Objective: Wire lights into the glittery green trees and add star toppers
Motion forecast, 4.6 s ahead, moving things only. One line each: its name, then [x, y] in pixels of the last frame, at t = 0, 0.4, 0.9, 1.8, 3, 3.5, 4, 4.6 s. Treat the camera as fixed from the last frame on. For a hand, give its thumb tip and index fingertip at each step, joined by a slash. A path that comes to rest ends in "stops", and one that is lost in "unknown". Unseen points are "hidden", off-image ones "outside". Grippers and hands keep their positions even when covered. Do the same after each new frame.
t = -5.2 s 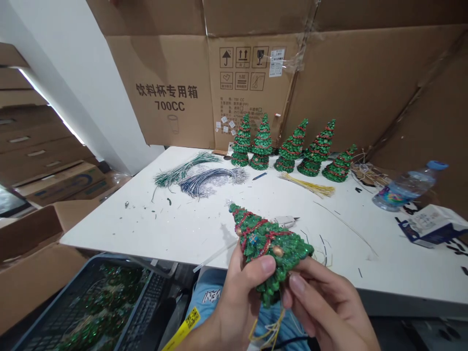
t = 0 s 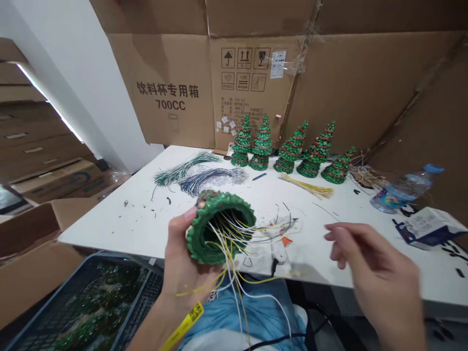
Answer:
glittery green tree with star topper and wires: [218, 225] [210, 216] [262, 244] [271, 242] [199, 200] [157, 188] [204, 200] [202, 201]
white hot glue gun: [276, 236] [276, 236] [276, 236] [276, 236] [273, 229] [295, 218] [302, 231] [285, 245]
left hand: [200, 205]/[210, 202] [192, 198]/[202, 199] [261, 230]/[268, 234] [298, 295]/[278, 230] [231, 219]/[203, 189] [192, 198]/[160, 180] [233, 219]/[194, 183] [234, 223]/[180, 182]
right hand: [301, 249]/[300, 248] [298, 236]/[299, 245] [292, 264]/[285, 258] [292, 270]/[287, 283] [272, 239]/[291, 250] [287, 223]/[295, 223] [294, 240]/[278, 239] [277, 254]/[261, 261]

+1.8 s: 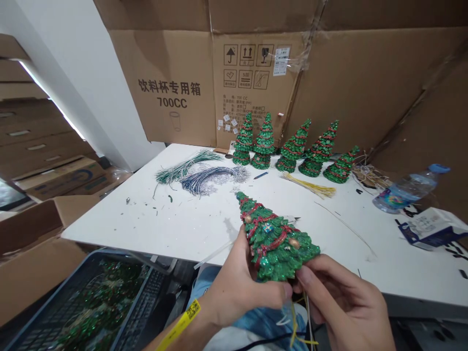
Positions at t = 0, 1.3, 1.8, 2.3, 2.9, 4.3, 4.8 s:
glittery green tree with star topper and wires: [273, 241] [202, 198] [159, 185] [206, 198] [204, 199] [208, 200] [208, 200]
white hot glue gun: [290, 220] [275, 228] [297, 217] [302, 229] [284, 241] stops
left hand: [302, 294]/[281, 229] [235, 217]/[206, 187] [195, 196]/[162, 178] [235, 218]/[196, 181] [236, 221]/[182, 179] [242, 224]/[183, 178] [242, 224]/[182, 179]
right hand: [295, 270]/[290, 281] [274, 238]/[293, 249] [289, 222]/[297, 223] [297, 239]/[280, 238] [280, 253]/[263, 260] [279, 253]/[268, 268] [280, 253]/[266, 267]

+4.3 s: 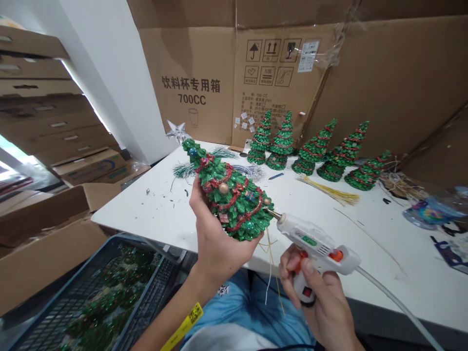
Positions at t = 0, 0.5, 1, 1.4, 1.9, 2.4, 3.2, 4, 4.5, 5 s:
glittery green tree with star topper and wires: [231, 195] [230, 195] [209, 184] [219, 186] [254, 208] [281, 231] [284, 238] stops
white hot glue gun: [316, 248] [316, 248] [320, 220] [289, 227] [312, 219] stops
left hand: [262, 222]/[209, 171] [262, 223]/[208, 172] [240, 197]/[211, 176] [238, 197]/[226, 180] [285, 237]/[250, 193] [317, 274]/[263, 203] [322, 269]/[274, 219] [318, 263]/[274, 217] [313, 264]/[275, 217] [302, 255]/[275, 219]
right hand: [302, 256]/[288, 271] [303, 256]/[286, 269] [309, 231]/[298, 238] [290, 235]/[294, 232] [321, 240]/[306, 246] [314, 263]/[300, 261] [298, 274]/[285, 260] [301, 273]/[292, 252] [304, 278]/[294, 256] [307, 270]/[302, 249]

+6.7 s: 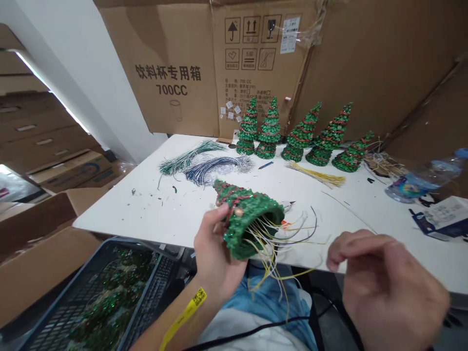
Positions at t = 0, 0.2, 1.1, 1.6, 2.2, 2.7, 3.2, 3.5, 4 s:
glittery green tree with star topper and wires: [247, 214] [229, 213] [155, 202] [196, 204] [208, 212] [213, 210] [222, 208] [222, 208] [220, 213]
white hot glue gun: [284, 214] [284, 214] [313, 215] [290, 229] [246, 257] [271, 259] [272, 253] [270, 259] [265, 272]
left hand: [229, 203]/[228, 216] [206, 191]/[222, 191] [123, 191]/[151, 167] [174, 186]/[200, 185] [188, 192]/[199, 184] [180, 184]/[220, 179] [201, 187]/[234, 178] stops
right hand: [384, 240]/[346, 255] [336, 211]/[327, 225] [304, 225]/[296, 224] unknown

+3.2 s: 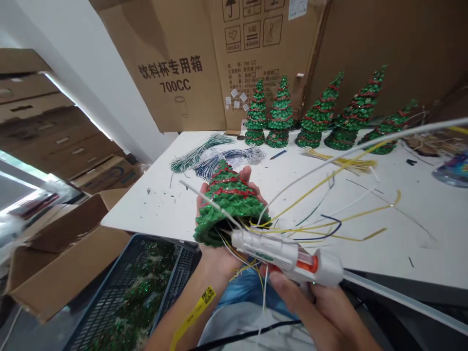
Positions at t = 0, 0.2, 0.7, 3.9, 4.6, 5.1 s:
glittery green tree with star topper and wires: [230, 203] [230, 203] [228, 209] [224, 206] [198, 190] [207, 192]
white hot glue gun: [285, 258] [284, 264] [280, 275] [285, 248] [313, 209] [306, 210]
left hand: [205, 182]/[241, 170] [207, 186]/[243, 169] [205, 185]/[240, 169] [201, 185]/[219, 181] [171, 180]/[179, 178] [193, 183]/[192, 181]
right hand: [269, 267]/[251, 249] [267, 275]/[249, 254] [262, 295]/[259, 266] [275, 258]/[264, 263] [302, 214]/[299, 213] unknown

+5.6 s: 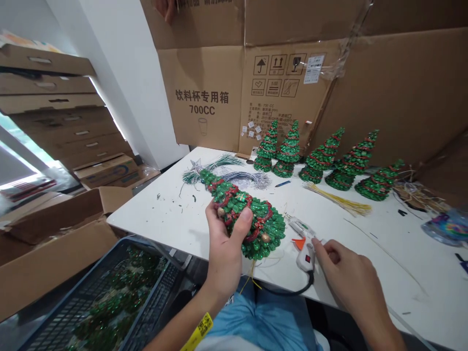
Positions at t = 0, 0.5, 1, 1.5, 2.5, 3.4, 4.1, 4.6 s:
glittery green tree with star topper and wires: [245, 216] [265, 233] [276, 242] [275, 241] [271, 237] [272, 236] [280, 235] [284, 236]
left hand: [247, 205]/[232, 198] [263, 213]/[256, 210] [276, 222]/[262, 217] [277, 223]/[261, 218] [276, 224]/[254, 215] [288, 234]/[253, 216] [287, 234]/[264, 212] [302, 257]/[267, 213]
right hand: [312, 242]/[322, 263] [304, 272]/[295, 269] [285, 274]/[280, 271] [290, 272]/[284, 270] [302, 274]/[288, 269] [296, 275]/[289, 273] [305, 269]/[291, 275] [307, 274]/[294, 274]

